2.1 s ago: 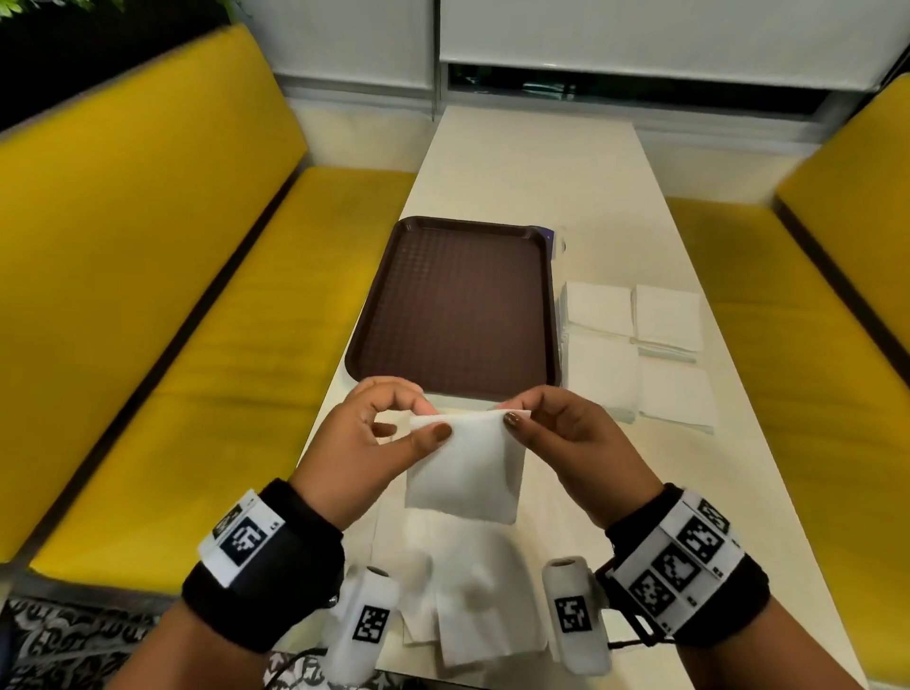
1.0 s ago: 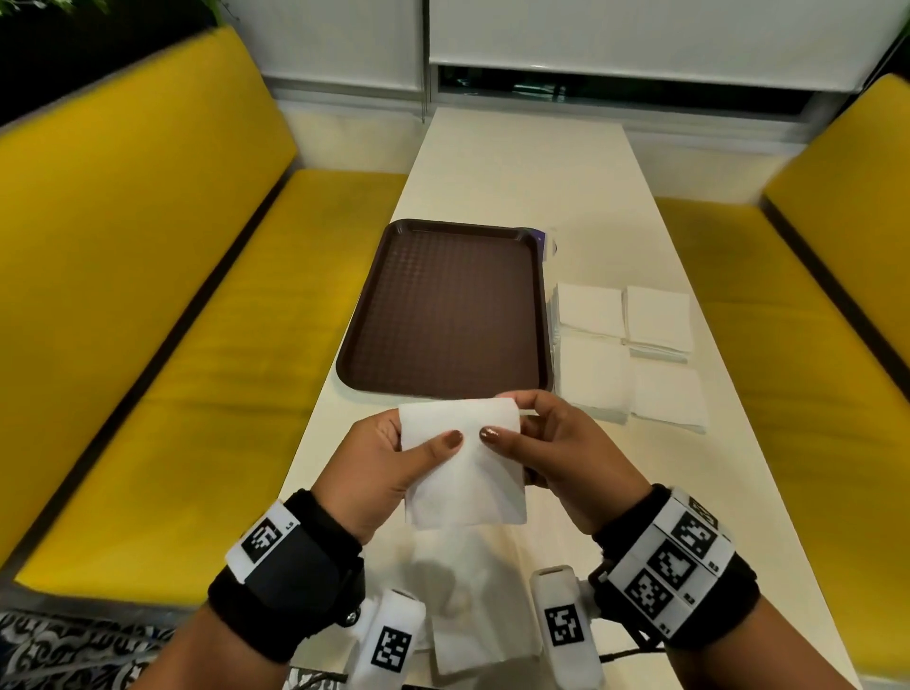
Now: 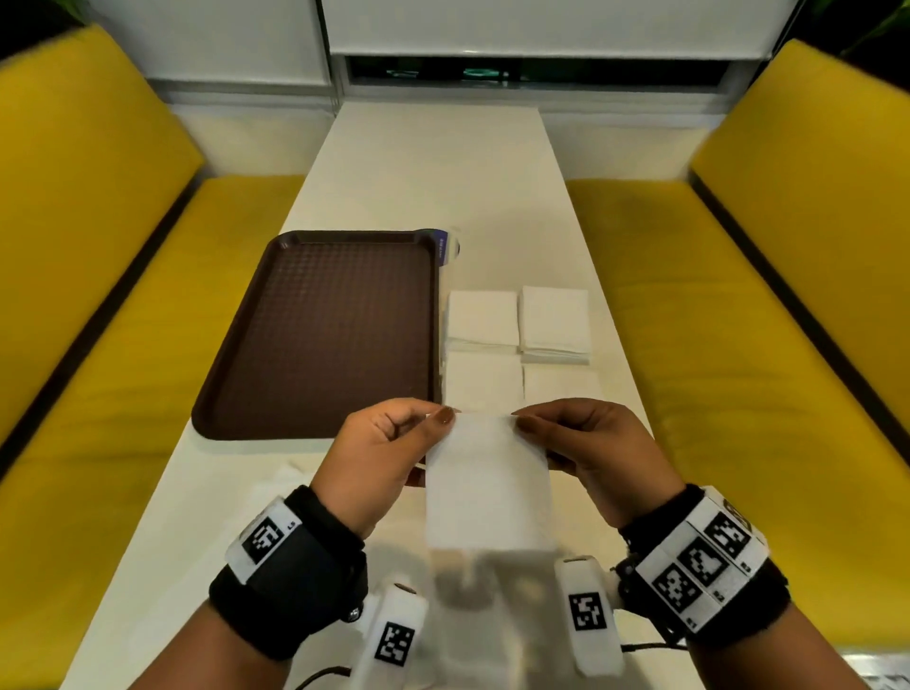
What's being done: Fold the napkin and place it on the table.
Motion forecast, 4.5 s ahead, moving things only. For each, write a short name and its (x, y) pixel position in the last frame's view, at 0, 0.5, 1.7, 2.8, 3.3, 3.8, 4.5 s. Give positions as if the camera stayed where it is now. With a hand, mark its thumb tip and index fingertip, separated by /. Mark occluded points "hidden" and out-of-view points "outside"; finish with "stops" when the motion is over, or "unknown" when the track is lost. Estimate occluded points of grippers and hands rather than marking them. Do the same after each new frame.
white paper napkin: (488, 482) (562, 403) stops
white paper napkin: (439, 605) (439, 605) (439, 605) (319, 623) (311, 566) (270, 529) (270, 579)
left hand: (444, 413)/(459, 420) (494, 385)/(489, 371) (424, 422)/(422, 427) (303, 607)/(269, 543) (278, 571)/(242, 601) (208, 523)/(231, 504) (202, 500)/(232, 508)
right hand: (523, 421)/(514, 419) (596, 409)/(601, 412) (530, 434)/(547, 442) (339, 586)/(372, 589) (337, 544)/(346, 552) (331, 514)/(302, 508) (334, 497)/(324, 509)

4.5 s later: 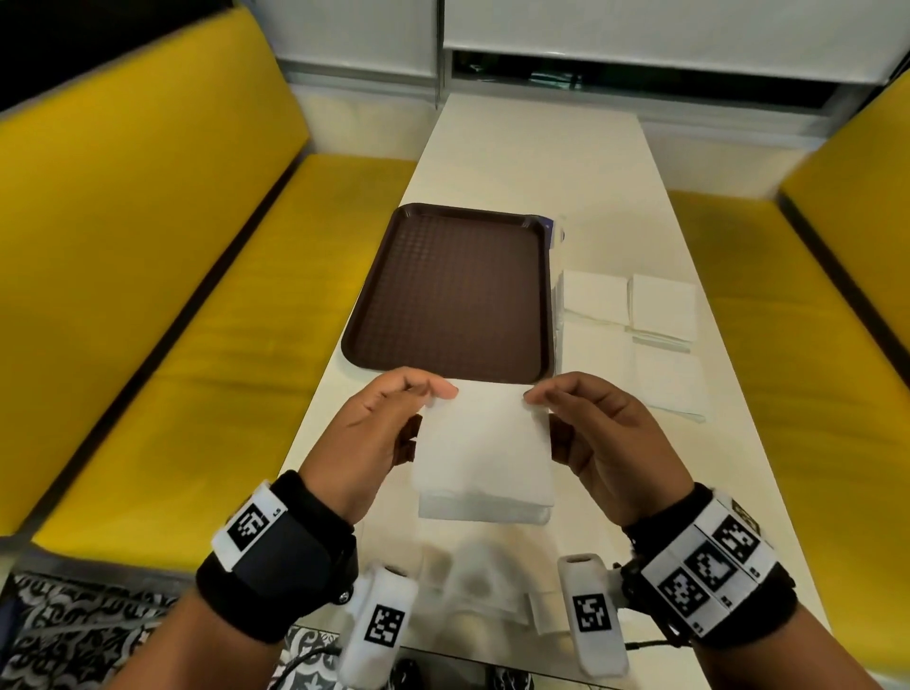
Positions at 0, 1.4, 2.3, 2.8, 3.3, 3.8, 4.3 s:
white paper napkin: (485, 451) (452, 444) (453, 435) (462, 435) (459, 417) (485, 427) (555, 432)
left hand: (427, 386)/(454, 394) (446, 435)/(459, 427) (420, 407)/(452, 402) (425, 408)/(452, 404) (435, 393)/(463, 398) (447, 401)/(470, 381) (549, 381)/(543, 386)
right hand: (543, 395)/(533, 404) (481, 465)/(465, 440) (475, 459)/(455, 429) (488, 433)/(472, 404) (435, 483)/(431, 445) (524, 406)/(518, 415) (592, 409)/(581, 422)

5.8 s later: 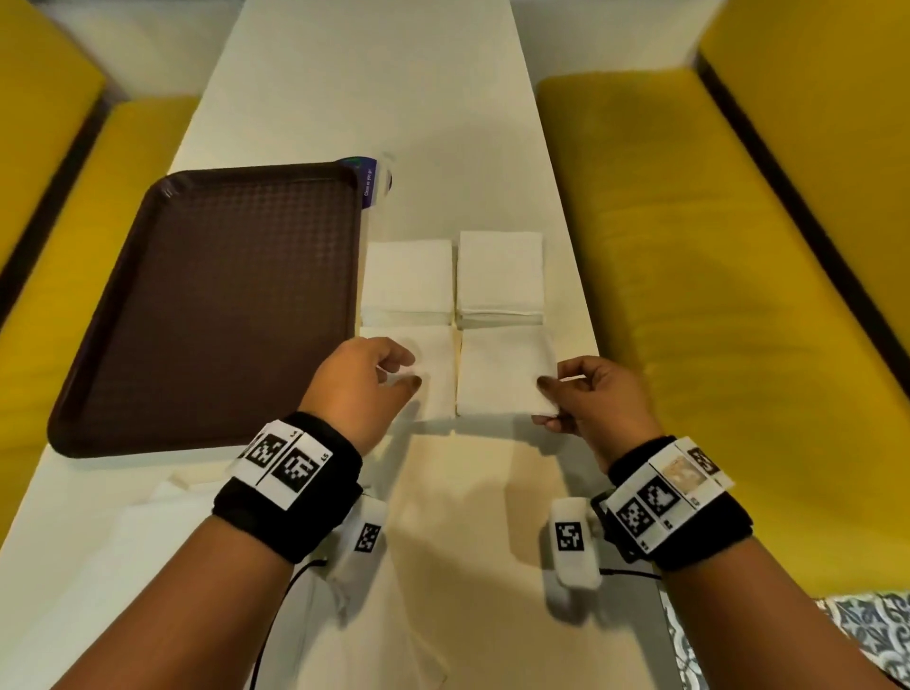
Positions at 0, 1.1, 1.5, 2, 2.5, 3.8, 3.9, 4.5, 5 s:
white paper napkin: (506, 371) (491, 386) (491, 386) (491, 386) (491, 386) (491, 386) (491, 386) (491, 386) hidden
white paper napkin: hidden (366, 633) (366, 633) (248, 635) (202, 634) outside outside outside outside
left hand: (416, 373)/(413, 360) (277, 449)/(278, 452) (171, 577)/(164, 573) (220, 628)/(202, 589) (169, 577)/(107, 622) outside outside outside outside
right hand: (540, 380)/(552, 376) (445, 464)/(474, 456) (307, 584)/(325, 590) (276, 588)/(308, 580) (257, 573)/(292, 557) outside outside outside outside

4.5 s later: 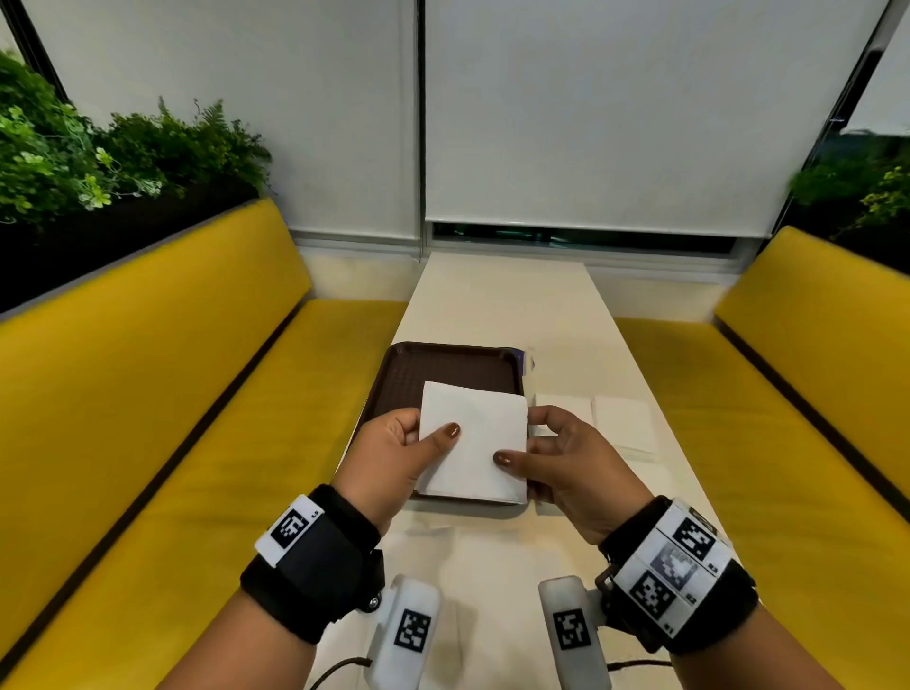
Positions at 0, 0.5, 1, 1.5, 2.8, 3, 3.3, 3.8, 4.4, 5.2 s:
white paper napkin: (473, 442) (502, 477) (559, 495) (619, 497) (643, 485) stops
white paper napkin: hidden hidden hidden hidden hidden hidden (495, 648) (495, 648) (487, 636) (508, 539)
left hand: (453, 427)/(455, 415) (482, 435)/(485, 422) (549, 437)/(553, 436) (603, 445)/(604, 445) (575, 476)/(571, 467) (555, 478)/(552, 472) (501, 513)/(501, 512) (464, 618)/(447, 598) (465, 621)/(450, 598) (481, 507)/(460, 476)
right hand: (497, 455)/(508, 422) (518, 439)/(527, 412) (576, 444)/(577, 425) (653, 479)/(641, 480) (668, 483)/(686, 492) (654, 482)/(669, 491) (573, 549)/(588, 559) (516, 601)/(535, 596) (516, 589)/(532, 596) (547, 501)/(562, 484)

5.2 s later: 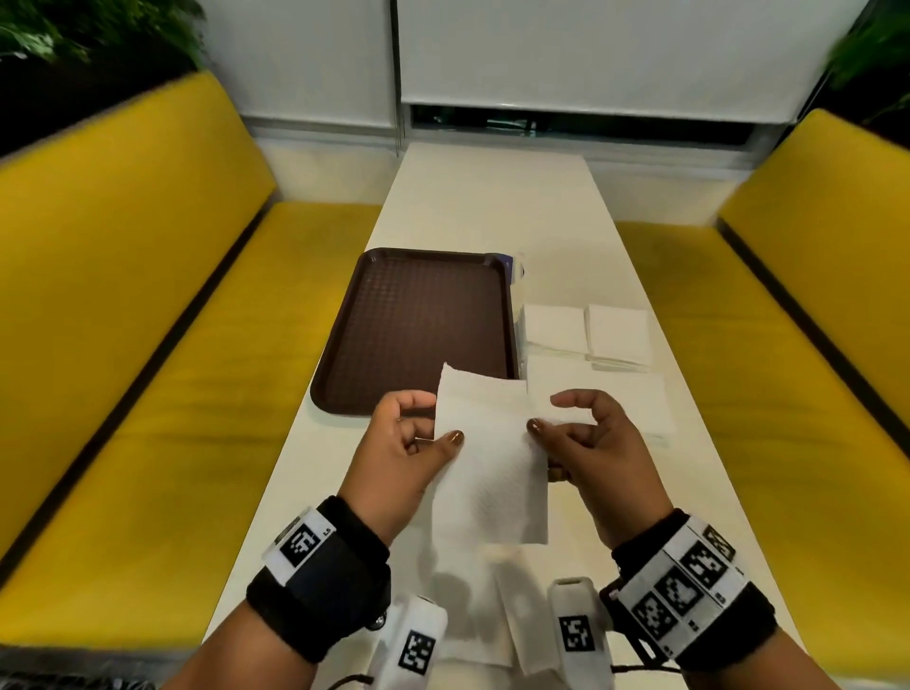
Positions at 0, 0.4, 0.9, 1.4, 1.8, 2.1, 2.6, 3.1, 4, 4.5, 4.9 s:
white paper napkin: (491, 455) (478, 441) (484, 426) (479, 414) (487, 413) (495, 433) (488, 471) (507, 466) (607, 418) (633, 390) (622, 403)
left hand: (458, 431)/(435, 398) (443, 409)/(446, 378) (443, 382)/(450, 390) (450, 394)/(460, 384) (464, 406)/(467, 394) (471, 413)/(481, 398) (481, 398)/(484, 399) (506, 389)/(507, 397) (595, 398)/(594, 400) (584, 383)/(581, 374) (570, 391)/(566, 387)
right hand: (533, 423)/(550, 404) (514, 414)/(514, 387) (521, 370)/(518, 381) (505, 405)/(508, 393) (510, 405)/(517, 385) (509, 403)/(512, 394) (505, 401)/(500, 407) (554, 414)/(549, 422) (679, 392)/(658, 395) (674, 399)/(677, 402) (659, 408)/(663, 414)

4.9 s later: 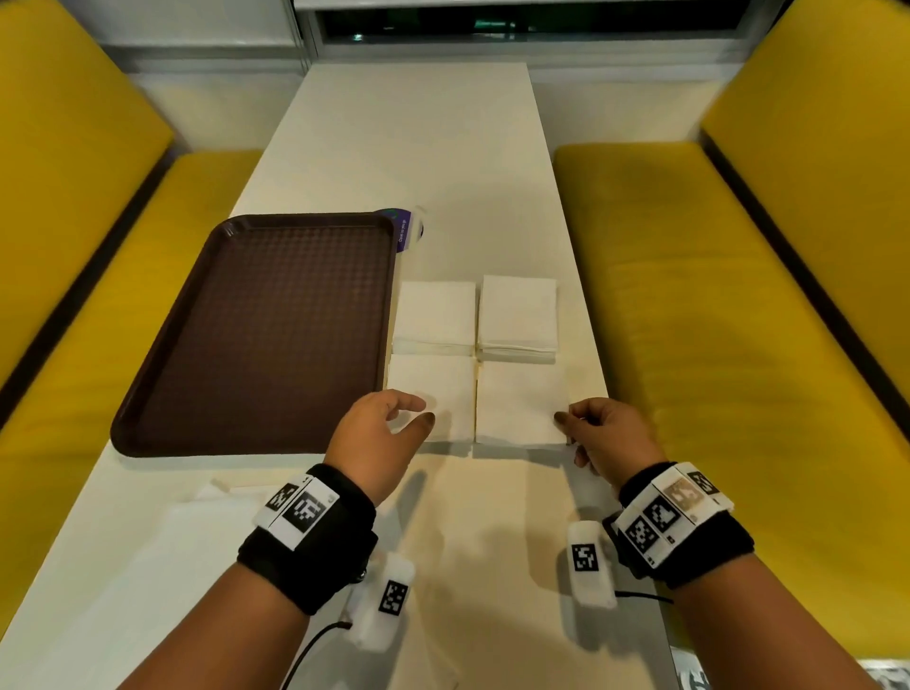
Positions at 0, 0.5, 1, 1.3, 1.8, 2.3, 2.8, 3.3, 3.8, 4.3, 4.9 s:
white paper napkin: hidden hidden hidden (305, 588) (305, 588) (295, 601) (307, 594) (311, 562) (221, 311) (61, 320) (100, 276)
left hand: (426, 410)/(425, 403) (380, 426)/(382, 423) (188, 552)/(179, 539) (195, 619)/(185, 574) (198, 621)/(149, 544) (180, 605)/(155, 544) (186, 601)/(175, 559) (210, 584)/(247, 540) (29, 287)/(113, 295) outside outside/(32, 223)
right hand: (556, 413)/(561, 420) (525, 417)/(541, 430) (328, 557)/(343, 550) (305, 579)/(335, 551) (302, 589)/(322, 576) (291, 558)/(293, 574) (326, 526)/(309, 545) (323, 474)/(307, 494) (248, 317)/(249, 310) unknown

